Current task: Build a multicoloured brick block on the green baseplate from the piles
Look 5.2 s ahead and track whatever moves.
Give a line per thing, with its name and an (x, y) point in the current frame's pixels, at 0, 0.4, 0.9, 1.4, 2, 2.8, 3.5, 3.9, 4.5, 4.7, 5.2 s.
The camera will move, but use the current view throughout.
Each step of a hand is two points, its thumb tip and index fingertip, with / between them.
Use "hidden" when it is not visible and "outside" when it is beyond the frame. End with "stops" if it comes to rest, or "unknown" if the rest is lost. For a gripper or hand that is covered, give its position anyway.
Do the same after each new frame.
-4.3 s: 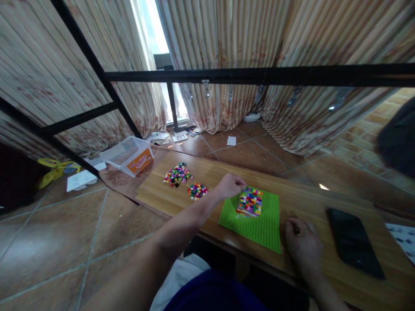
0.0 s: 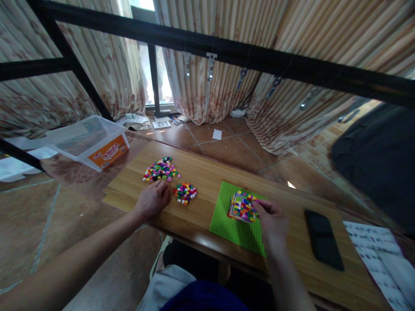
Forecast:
small white brick: hidden hidden hidden hidden hidden (191, 199) (192, 198) (194, 201) (256, 203) (253, 201) (252, 199)
right hand: (253, 200)/(256, 202) (255, 202)/(258, 204) (256, 200)/(258, 201) (257, 200)/(256, 198) (256, 201)/(255, 199) (217, 225)/(214, 219) (197, 198)/(194, 199) (198, 202)/(193, 204) (256, 203)/(255, 203) (254, 202)/(252, 203) (253, 200)/(253, 201)

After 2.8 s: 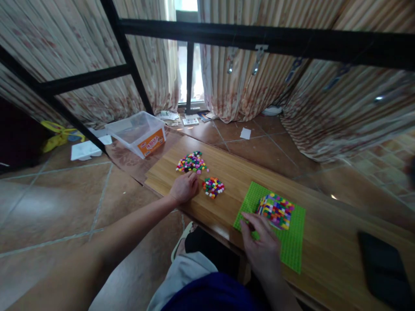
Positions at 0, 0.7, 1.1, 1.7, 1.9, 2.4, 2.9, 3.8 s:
small white brick: (220, 192) (220, 192) (222, 194) (294, 208) (290, 206) stops
right hand: (246, 222)/(242, 215) (224, 192)/(220, 193) (226, 197)/(221, 197) (294, 208)/(291, 209) (290, 207)/(286, 207) (289, 204)/(287, 205) (288, 210)/(284, 204) (289, 209)/(284, 204)

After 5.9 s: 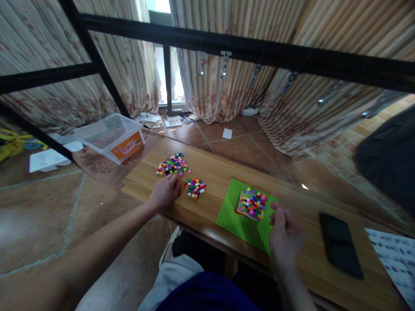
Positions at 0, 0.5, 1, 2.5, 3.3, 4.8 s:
small orange brick: (195, 197) (195, 197) (193, 197) (259, 197) (261, 194) (261, 192)
right hand: (277, 209)/(269, 206) (206, 216)/(203, 214) (193, 199)/(193, 198) (261, 196)/(258, 196) (263, 194)/(263, 193) (261, 194)/(259, 194)

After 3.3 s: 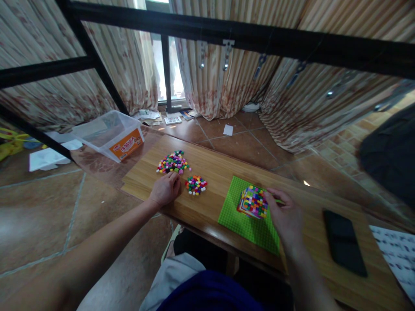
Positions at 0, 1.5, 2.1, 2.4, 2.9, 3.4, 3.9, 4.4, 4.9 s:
small pale brick: hidden hidden hidden hidden hidden (203, 189) (203, 191) (237, 198) (263, 191)
right hand: (265, 192)/(266, 191) (264, 192)/(261, 191) (291, 196)/(281, 195) (248, 197)/(244, 194) (207, 192)/(203, 190) (204, 190)/(201, 191) (206, 192)/(202, 193) (240, 200)/(234, 196) (266, 194)/(259, 189)

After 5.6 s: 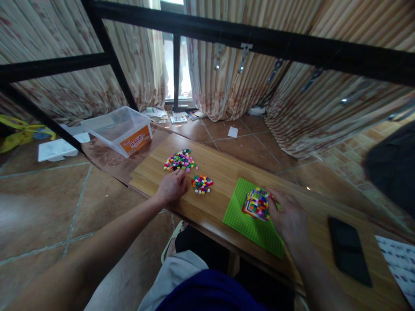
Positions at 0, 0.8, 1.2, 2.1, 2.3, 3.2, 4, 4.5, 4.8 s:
small yellow brick: hidden hidden hidden hidden (200, 193) (243, 201) (263, 194) (262, 190) (262, 190)
right hand: (270, 198)/(265, 191) (267, 193)/(265, 192) (267, 194)/(265, 192) (209, 198)/(206, 198) (203, 195)/(200, 195) (243, 202)/(240, 201) (265, 194)/(264, 196) (261, 192)/(263, 190) (262, 193)/(263, 191)

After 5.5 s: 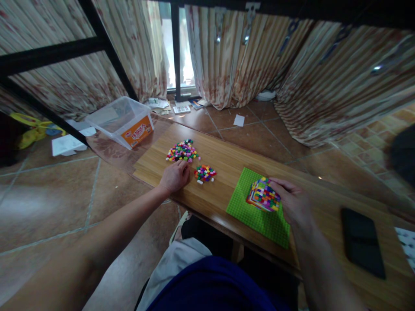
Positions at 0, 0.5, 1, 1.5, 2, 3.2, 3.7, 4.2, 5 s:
small coloured brick: hidden hidden hidden (212, 179) (234, 187) (267, 182) (271, 179) (268, 180) (274, 181)
right hand: (269, 182)/(268, 180) (289, 180)/(288, 177) (216, 186)/(214, 186) (213, 182)/(212, 184) (238, 190)/(232, 187) (268, 185)/(264, 184) (274, 180)/(272, 177) (269, 180)/(266, 181) (276, 177)/(267, 179)

